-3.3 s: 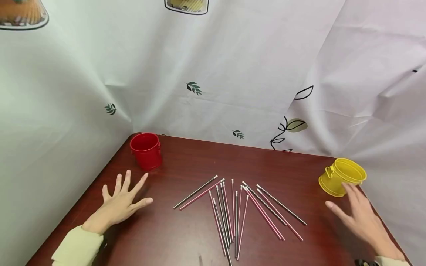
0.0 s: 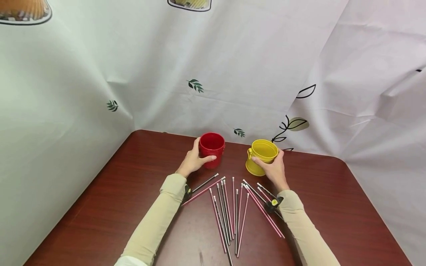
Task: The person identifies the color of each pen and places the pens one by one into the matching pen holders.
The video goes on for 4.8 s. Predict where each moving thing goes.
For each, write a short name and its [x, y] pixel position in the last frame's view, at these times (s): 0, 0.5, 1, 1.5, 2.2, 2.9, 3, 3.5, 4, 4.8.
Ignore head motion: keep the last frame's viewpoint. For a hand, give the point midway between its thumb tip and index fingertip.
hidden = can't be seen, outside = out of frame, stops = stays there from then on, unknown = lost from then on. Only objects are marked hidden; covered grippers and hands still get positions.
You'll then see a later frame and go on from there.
red bucket pen holder: [212, 149] [219, 151] stops
black pencil with white eraser: [272, 195] [272, 195] [272, 195] [272, 195] [272, 195] [280, 190] [280, 191] [277, 188] [272, 181] [269, 169]
left hand: [206, 148] [212, 149] stops
right hand: [263, 153] [257, 152] [256, 153] [263, 157] [266, 187] [270, 195] [270, 196] [268, 194] [265, 184] [267, 170]

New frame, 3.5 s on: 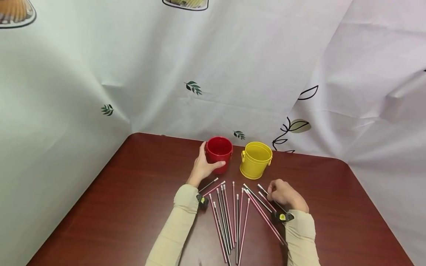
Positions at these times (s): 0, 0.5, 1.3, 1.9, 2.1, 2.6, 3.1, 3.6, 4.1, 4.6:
black pencil with white eraser: [281, 206] [276, 199] [272, 189] [274, 171] [272, 170] [261, 165] [245, 138] [234, 131] [229, 145] [227, 153]
right hand: [269, 199] [267, 189] [268, 174] [275, 164] [273, 164] [263, 158] [247, 130] [234, 124] [228, 139] [226, 149]

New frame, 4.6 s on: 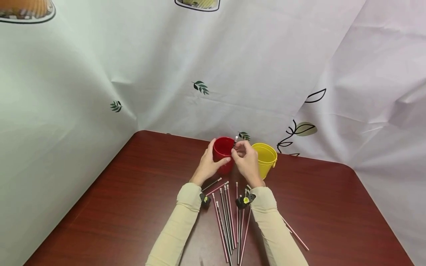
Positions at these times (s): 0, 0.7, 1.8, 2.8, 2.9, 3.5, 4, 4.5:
black pencil with white eraser: [232, 153] [232, 153] [225, 142] stops
right hand: [231, 149] [231, 152] [267, 192] [272, 207] [271, 208] [257, 193] [251, 198] [254, 191]

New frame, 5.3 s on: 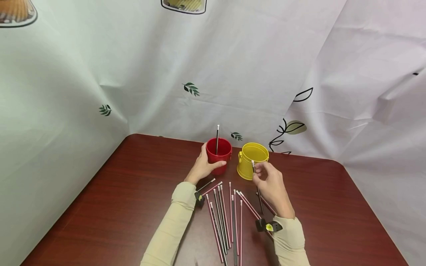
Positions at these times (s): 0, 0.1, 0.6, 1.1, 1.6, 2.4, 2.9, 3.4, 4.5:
black pencil with white eraser: [258, 188] [258, 187] [254, 178] [253, 177] [244, 159] [226, 133] [222, 146] [221, 151] [209, 144]
right hand: [253, 173] [254, 172] [256, 167] [255, 165] [246, 148] [226, 121] [220, 138] [219, 147] [228, 183]

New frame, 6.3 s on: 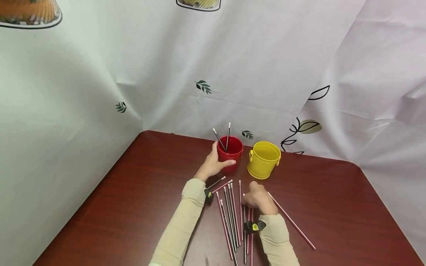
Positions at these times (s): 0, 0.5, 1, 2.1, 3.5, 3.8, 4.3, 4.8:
black pencil with white eraser: [244, 228] [244, 226] [242, 216] [243, 195] [239, 174] [240, 165] [242, 141] [240, 132]
right hand: [245, 203] [242, 199] [237, 196] [240, 178] [239, 162] [240, 151] [243, 125] [241, 118]

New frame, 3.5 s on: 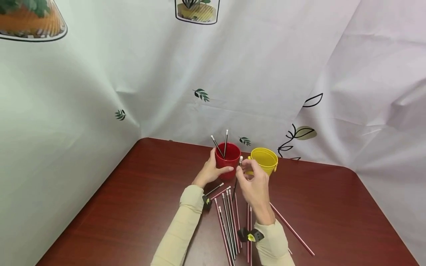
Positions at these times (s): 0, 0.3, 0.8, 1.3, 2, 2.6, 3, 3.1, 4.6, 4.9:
black pencil with white eraser: [237, 179] [238, 170] [240, 146] [237, 138] [232, 147] [226, 155] [225, 155] [224, 154] [221, 147] [221, 147]
right hand: [237, 167] [237, 156] [240, 131] [238, 125] [230, 136] [223, 151] [223, 154] [223, 157] [226, 204] [223, 205]

